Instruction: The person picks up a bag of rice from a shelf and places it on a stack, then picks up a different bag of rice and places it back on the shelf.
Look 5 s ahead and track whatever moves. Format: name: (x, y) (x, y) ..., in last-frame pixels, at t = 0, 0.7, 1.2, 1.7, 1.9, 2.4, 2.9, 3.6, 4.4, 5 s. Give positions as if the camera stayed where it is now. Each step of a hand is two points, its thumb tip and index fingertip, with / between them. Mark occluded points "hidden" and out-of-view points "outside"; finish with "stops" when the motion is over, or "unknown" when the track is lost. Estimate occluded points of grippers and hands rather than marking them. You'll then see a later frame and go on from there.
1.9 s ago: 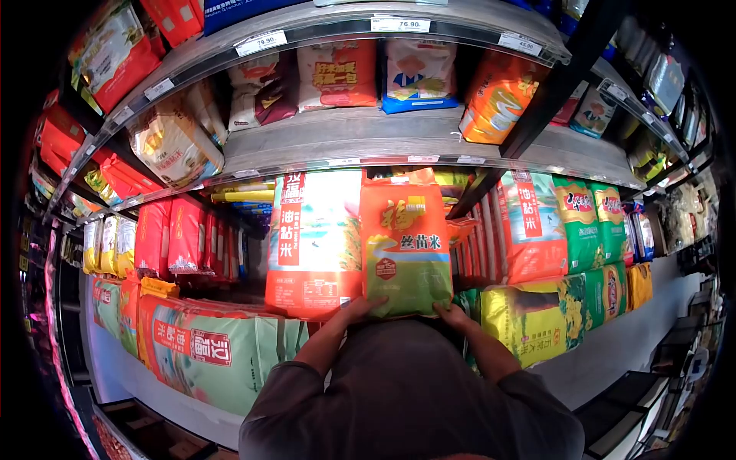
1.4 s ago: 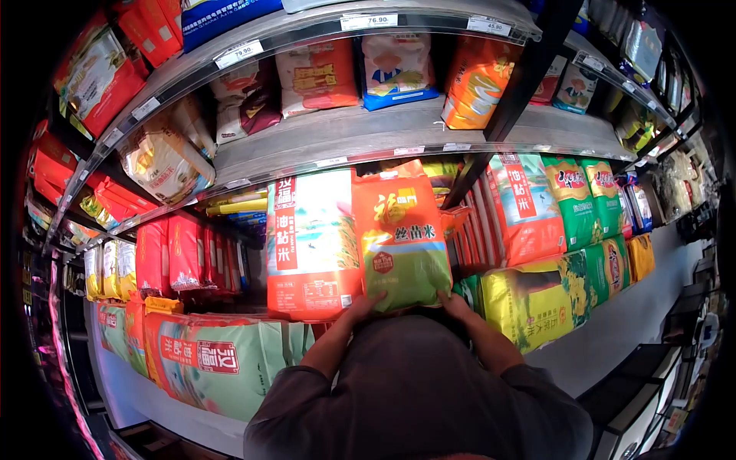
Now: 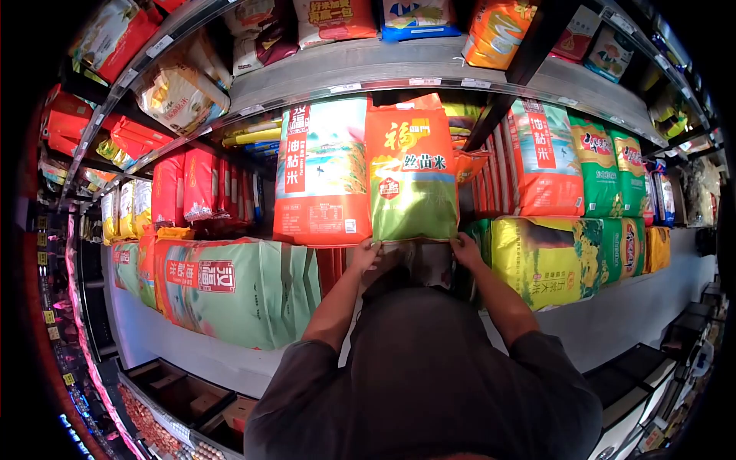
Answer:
left hand: (380, 239)/(381, 240) (381, 242)/(375, 238) (384, 240)/(375, 233) (382, 241)/(374, 239) (383, 241)/(376, 237) (382, 242)/(377, 236) (388, 235)/(374, 219) (420, 237)/(405, 202) (418, 238)/(404, 205) (419, 243)/(406, 215)
right hand: (451, 236)/(455, 234) (447, 237)/(453, 232) (447, 236)/(458, 229) (447, 240)/(457, 230) (448, 240)/(458, 225) (479, 254)/(483, 241) (533, 279)/(521, 291) (534, 274)/(517, 288) (534, 274)/(517, 288) (527, 278)/(517, 292)

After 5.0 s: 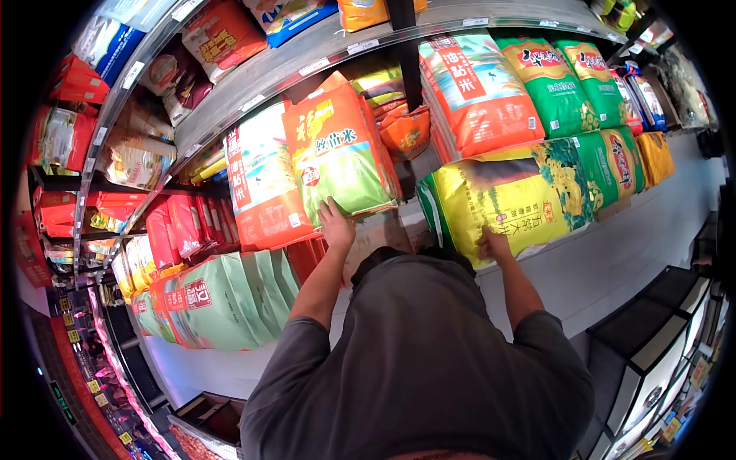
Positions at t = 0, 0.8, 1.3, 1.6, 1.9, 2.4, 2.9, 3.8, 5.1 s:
left hand: (352, 217)/(328, 195) (347, 238)/(337, 216) (351, 240)/(339, 219) (352, 239)/(339, 220) (354, 243)/(338, 220) (355, 246)/(338, 221) (349, 229)/(339, 212) (367, 199)/(349, 182) (341, 283)/(340, 286)
right hand: (487, 222)/(481, 241) (458, 186)/(467, 197) (460, 184)/(466, 193) (459, 203)/(465, 197) (460, 202)/(465, 195) (450, 207)/(458, 200) (450, 199)/(452, 191) (435, 174)/(437, 168) (434, 184)/(434, 168)

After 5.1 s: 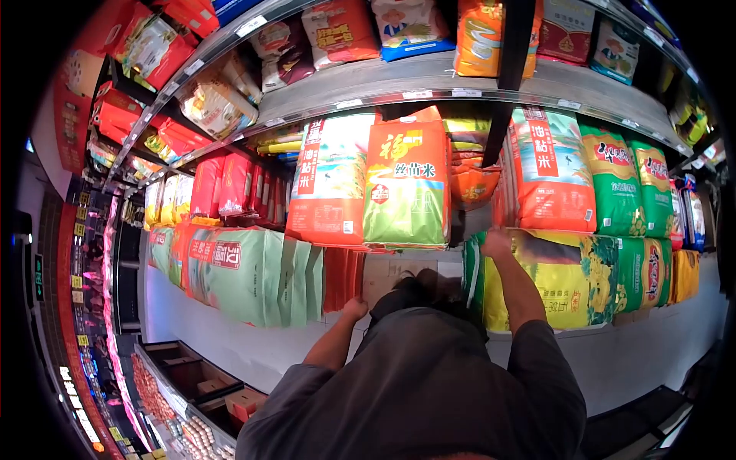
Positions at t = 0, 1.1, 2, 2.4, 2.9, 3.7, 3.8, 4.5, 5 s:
left hand: (368, 301)/(364, 303) (351, 385)/(352, 388) (423, 381)/(422, 379) (414, 391)/(410, 392) (471, 378)/(469, 373) (484, 342)/(482, 343) (486, 341)/(484, 343) (500, 347)/(496, 338) (560, 344)/(557, 340)
right hand: (487, 243)/(491, 228) (492, 335)/(506, 315) (504, 405)/(506, 410) (511, 423)/(506, 429) (533, 372)/(526, 383) (558, 367)/(553, 370) (558, 352)/(553, 355) (584, 377)/(582, 377) (586, 389)/(586, 386)

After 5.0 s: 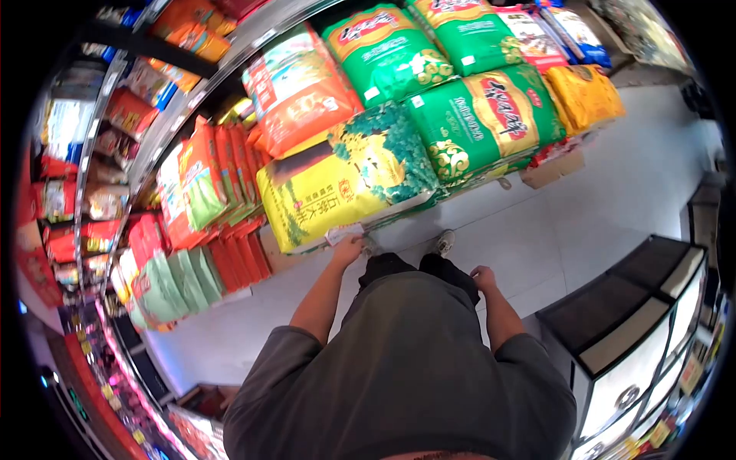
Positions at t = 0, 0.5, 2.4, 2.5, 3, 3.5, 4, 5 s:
left hand: (360, 238)/(361, 236) (350, 289)/(351, 285) (248, 337)/(251, 335) (246, 336)/(249, 335) (241, 343)/(245, 341) (235, 368)/(239, 367) (234, 369)/(237, 368) (177, 341)/(179, 339)
right hand: (473, 275)/(472, 272) (471, 211)/(470, 209) (290, 226)/(300, 227) (285, 229)/(294, 230) (185, 271)/(185, 260) (147, 306)/(139, 298) (137, 291)/(135, 281) (134, 271)/(139, 266)

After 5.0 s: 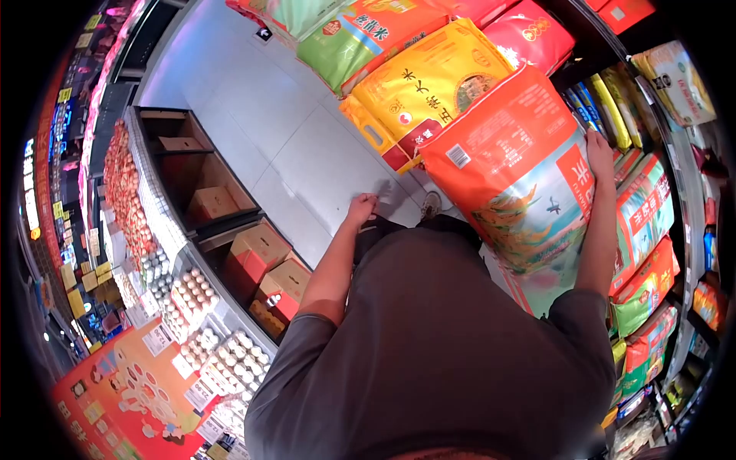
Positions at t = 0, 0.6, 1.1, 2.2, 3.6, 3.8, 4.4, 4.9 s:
golden yellow rice bag with handle: (428, 90) (431, 87) (437, 85) (427, 76) (402, 107) (398, 113) (408, 107) (409, 108)
left hand: (375, 194)/(378, 194) (364, 119)/(370, 124) (385, 112)/(384, 116) (372, 93)/(374, 91) (345, 147)/(340, 152) (342, 148)/(336, 151) (353, 129)/(349, 133) (352, 123)/(349, 127)
right hand: (591, 126)/(588, 129) (601, 140)/(606, 145) (533, 133)/(560, 134) (517, 144)/(543, 145) (460, 141)/(486, 127) (459, 130)/(488, 121) (428, 71)/(449, 57) (461, 43)/(476, 54)

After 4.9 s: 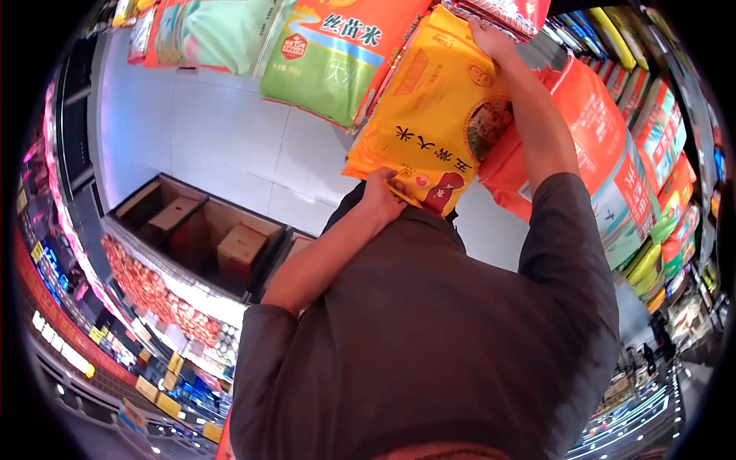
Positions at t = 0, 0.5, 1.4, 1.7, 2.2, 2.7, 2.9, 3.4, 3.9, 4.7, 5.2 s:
golden yellow rice bag with handle: (435, 112) (415, 134) (380, 269) (411, 295) (469, 322) (510, 325) (531, 332) (559, 333) (580, 342) (601, 347) (605, 348)
left hand: (395, 169)/(394, 176) (396, 214)/(397, 211) (330, 325)/(335, 323) (382, 334)/(383, 329) (455, 351)/(459, 347) (501, 340)/(504, 338) (536, 349)/(535, 345) (567, 348)/(567, 343) (590, 353)/(589, 349) (613, 354)/(611, 351) (615, 355)/(615, 352)
right hand: (469, 15)/(482, 18) (459, 36)/(463, 48) (456, 240)/(457, 247) (472, 287)/(467, 290) (507, 320)/(501, 321) (531, 324)/(521, 322) (547, 329)/(536, 328) (565, 339)/(552, 336) (585, 345)/(575, 344) (596, 353)/(591, 352) (603, 351)/(595, 352)

